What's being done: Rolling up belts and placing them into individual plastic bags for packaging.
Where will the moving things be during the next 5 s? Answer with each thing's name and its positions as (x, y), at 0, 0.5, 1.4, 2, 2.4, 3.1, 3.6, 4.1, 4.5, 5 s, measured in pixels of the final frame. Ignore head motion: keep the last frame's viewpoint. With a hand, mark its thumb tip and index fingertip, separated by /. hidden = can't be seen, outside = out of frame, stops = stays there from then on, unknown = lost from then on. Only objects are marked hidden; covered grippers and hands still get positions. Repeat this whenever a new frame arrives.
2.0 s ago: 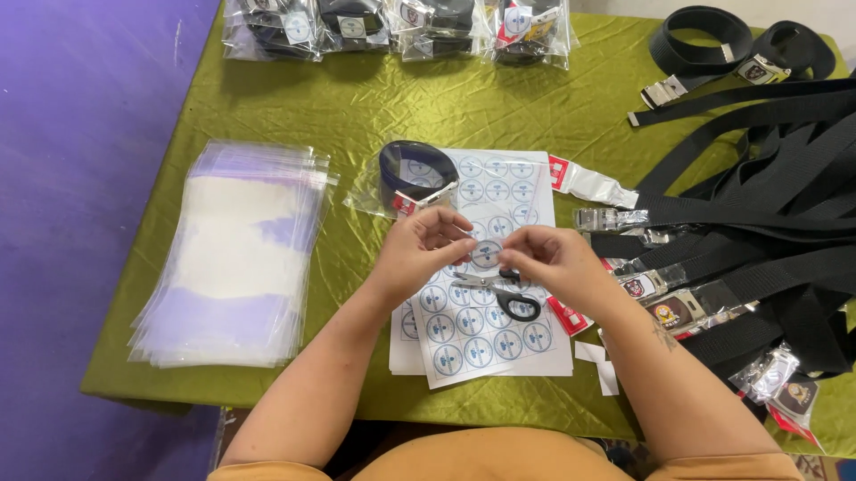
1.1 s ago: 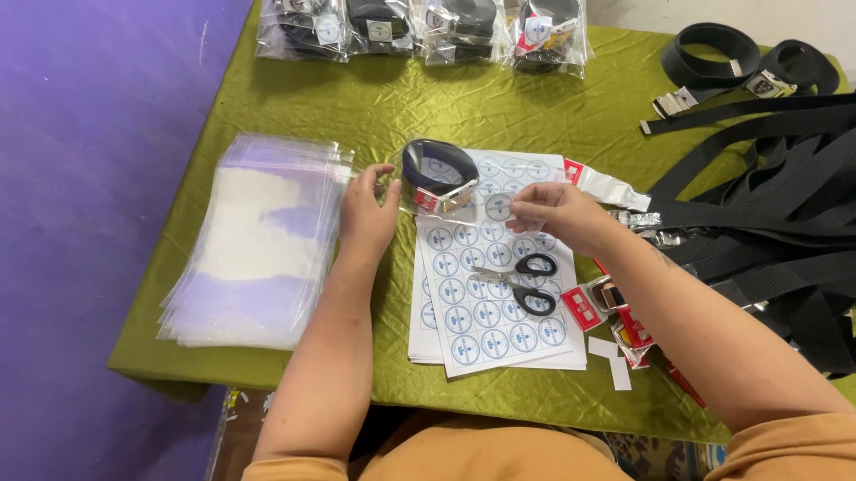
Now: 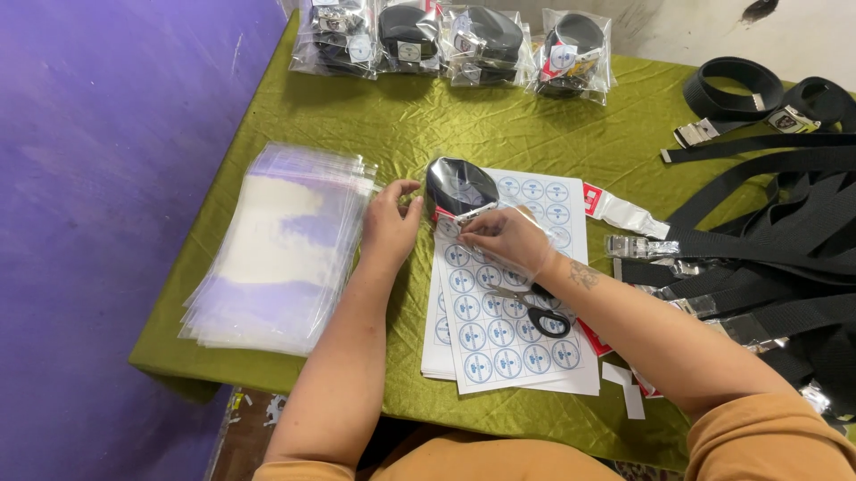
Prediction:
rolled black belt with buckle and red tag: (463, 188) (463, 188) (463, 188) (463, 188) (462, 207) (466, 226) (476, 238) (479, 245) (485, 242) (492, 235)
clear plastic bag: (481, 204) (484, 205) (487, 214) (500, 215) (507, 214) (505, 212) (500, 201) (502, 205) (509, 202) (517, 194)
left hand: (416, 200)/(416, 190) (416, 199)/(416, 190) (415, 201)/(417, 191) (410, 210)/(416, 192) (427, 235)/(415, 222) (470, 184)/(461, 191) (449, 185)/(447, 194) (450, 187)/(452, 197) (451, 183)/(455, 194) (469, 186)/(465, 189)
right hand: (463, 241)/(463, 237) (475, 246)/(466, 233) (473, 250)/(460, 237) (525, 246)/(515, 230) (623, 253)/(631, 226) (527, 230)/(527, 234) (538, 210)/(539, 210) (536, 208)/(540, 206) (543, 206)/(546, 207) (558, 201)/(563, 204)

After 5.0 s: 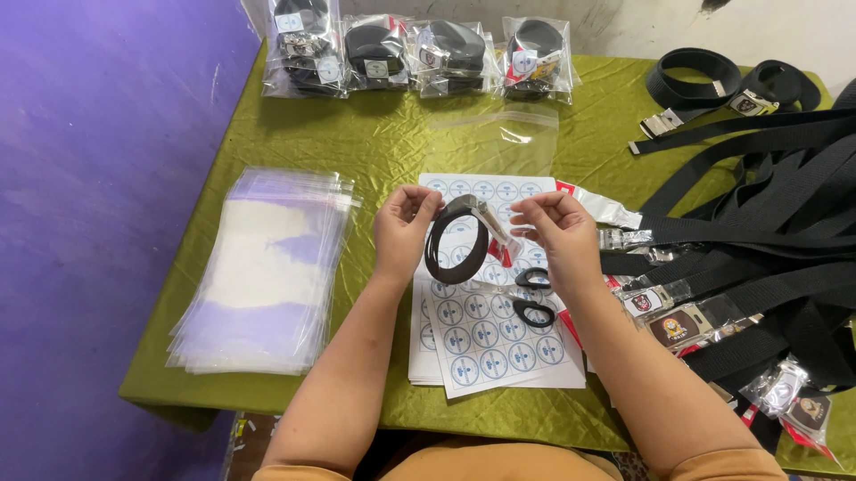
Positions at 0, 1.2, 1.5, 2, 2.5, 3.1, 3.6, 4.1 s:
rolled black belt with buckle and red tag: (463, 240) (463, 230) (462, 250) (477, 220) (466, 213) (444, 218) (453, 236) (466, 208)
clear plastic bag: (486, 198) (485, 188) (481, 201) (485, 214) (490, 207) (480, 222) (453, 255) (473, 229)
left hand: (439, 194)/(436, 198) (424, 192)/(436, 198) (423, 185)/(430, 203) (404, 182)/(441, 197) (428, 196)/(428, 191) (408, 189)/(415, 182) (426, 205)/(438, 200) (353, 179)/(432, 181)
right hand: (525, 201)/(531, 204) (533, 208)/(527, 196) (529, 205)/(524, 195) (544, 211)/(544, 196) (517, 219)/(519, 205) (592, 178)/(574, 175) (508, 275)/(486, 257) (493, 245)/(473, 230)

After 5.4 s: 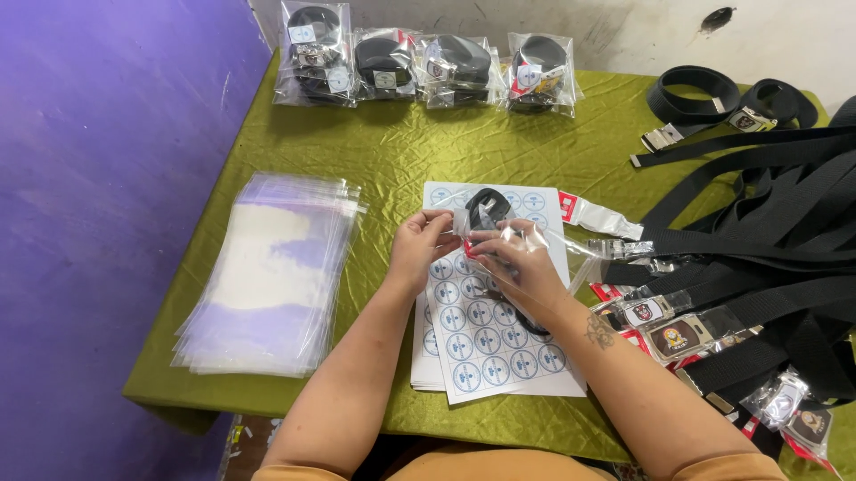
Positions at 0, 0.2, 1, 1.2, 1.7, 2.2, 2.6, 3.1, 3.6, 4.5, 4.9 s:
rolled black belt with buckle and red tag: (488, 218) (486, 215) (480, 214) (459, 207) (447, 200) (446, 199) (450, 212) (461, 204) (461, 195) (464, 177) (450, 206)
clear plastic bag: (504, 237) (503, 235) (496, 235) (470, 221) (474, 215) (468, 216) (465, 225) (467, 220) (468, 218) (468, 205) (484, 223)
small white label with blue round logo: (459, 222) (458, 216) (457, 222) (484, 237) (547, 274) hidden hidden hidden hidden hidden hidden
left hand: (449, 216)/(449, 215) (440, 211)/(442, 208) (425, 205)/(426, 208) (401, 204)/(404, 205) (396, 205)/(371, 185) (402, 211)/(388, 194) (400, 198)/(433, 199) (435, 203)/(431, 194) (453, 217)/(438, 200) (486, 225)/(476, 215) (415, 203)/(400, 186)
right hand: (477, 258)/(469, 254) (484, 249)/(477, 229) (476, 265)/(469, 226) (519, 260)/(495, 232) (563, 275)/(555, 266) (467, 244)/(456, 209) (455, 251)/(459, 234) (450, 248)/(453, 220) (454, 236)/(454, 213) (471, 226)/(466, 211) (486, 235)/(465, 207)

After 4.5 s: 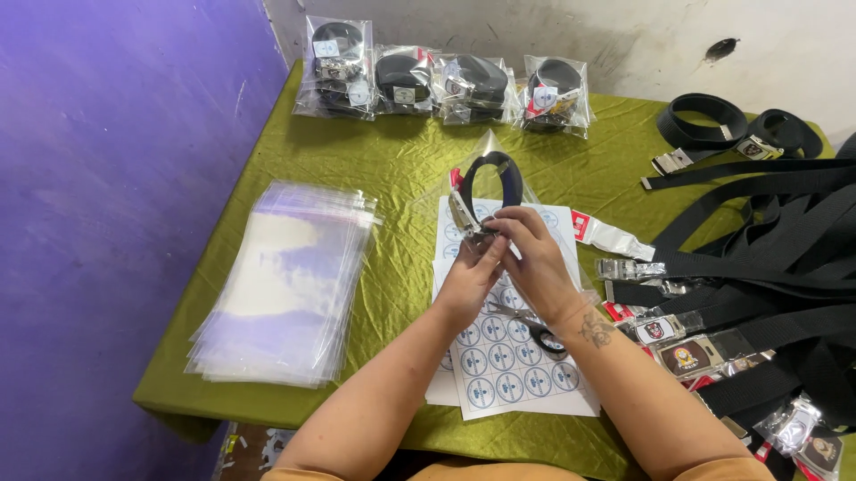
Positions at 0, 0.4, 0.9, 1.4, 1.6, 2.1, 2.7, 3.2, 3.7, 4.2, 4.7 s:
rolled black belt with buckle and red tag: (487, 191) (469, 219) stops
clear plastic bag: (488, 218) (500, 237) (508, 231) (509, 225) (510, 228) (510, 224) (506, 228) stops
small white label with blue round logo: hidden hidden hidden (557, 288) (560, 291) (604, 253) (526, 243) (511, 241) (516, 245) (506, 246) (495, 248)
left hand: (505, 238)/(493, 228) (432, 215)/(417, 197) (438, 239)/(428, 213) (432, 215)/(431, 200) (430, 213)/(428, 198) (435, 216)/(434, 201) (435, 217)/(434, 203) (438, 219)/(436, 205) (435, 219)/(433, 206) (433, 219)/(432, 206) (443, 234)/(435, 217)
right hand: (490, 239)/(487, 224) (502, 249)/(483, 220) (540, 232)/(526, 201) (574, 292)/(583, 286) (554, 299)/(569, 273) (607, 262)/(594, 243) (538, 243)/(527, 236) (519, 241)/(515, 229) (516, 246)/(514, 234) (511, 250)/(510, 234) (500, 248)/(501, 240)

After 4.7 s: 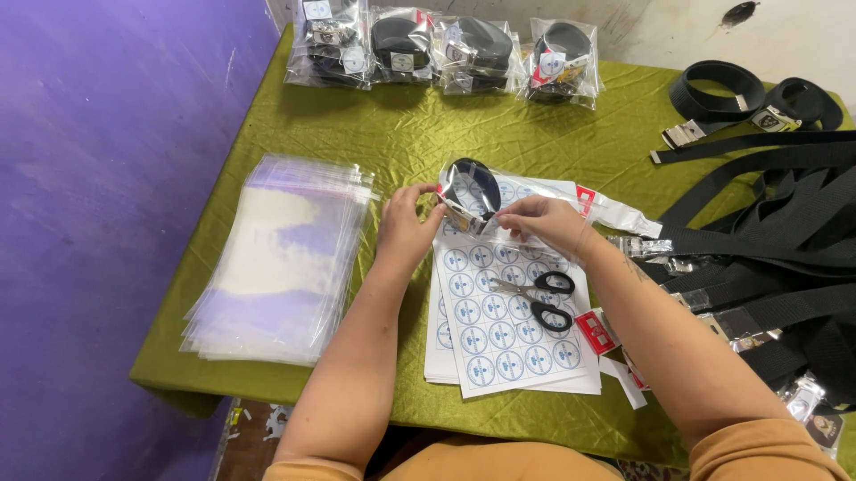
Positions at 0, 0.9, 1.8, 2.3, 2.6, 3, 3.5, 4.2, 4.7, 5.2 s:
small white label with blue round logo: (495, 224) (484, 228) (477, 227) (475, 230) (474, 231) (473, 229) (480, 231) (508, 229) (489, 224) (480, 208)
left hand: (442, 209)/(434, 192) (443, 209)/(436, 194) (447, 209)/(437, 196) (447, 209)/(437, 195) (448, 210)/(437, 195) (447, 209)/(437, 195) (448, 210)/(437, 194) (447, 202)/(440, 205) (460, 232)/(449, 201) (463, 234)/(438, 203)
right hand: (501, 225)/(501, 217) (495, 236)/(492, 226) (485, 225)/(485, 216) (483, 234)/(482, 224) (481, 233)/(477, 224) (478, 233)/(476, 225) (488, 230)/(491, 226) (522, 223)/(527, 211) (503, 223)/(504, 211) (497, 214)/(498, 200)

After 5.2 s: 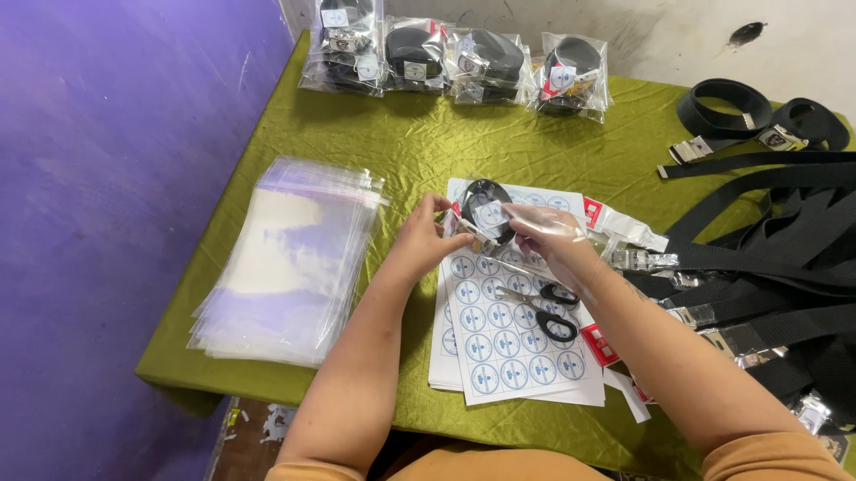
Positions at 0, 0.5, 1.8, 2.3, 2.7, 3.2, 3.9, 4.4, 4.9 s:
clear plastic bag: (522, 231) (522, 231) (523, 237) (524, 238) (522, 238) (521, 237) (517, 235) (531, 220) (526, 209)
small white label with blue round logo: (490, 215) (475, 211) (468, 213) (467, 215) (466, 213) (466, 212) (461, 215) (463, 211) (484, 239)
left hand: (472, 240)/(447, 209) (459, 241)/(447, 211) (455, 224)/(449, 206) (468, 237)/(451, 204) (468, 237)/(451, 204) (468, 237)/(451, 205) (470, 237)/(452, 204) (475, 231)/(447, 213) (460, 199)/(444, 189)
right hand: (506, 222)/(507, 208) (499, 230)/(490, 200) (501, 232)/(492, 205) (496, 227)/(488, 205) (498, 229)/(494, 200) (495, 229)/(494, 200) (496, 230)/(483, 208) (619, 257)/(612, 220) (545, 229)/(549, 235)

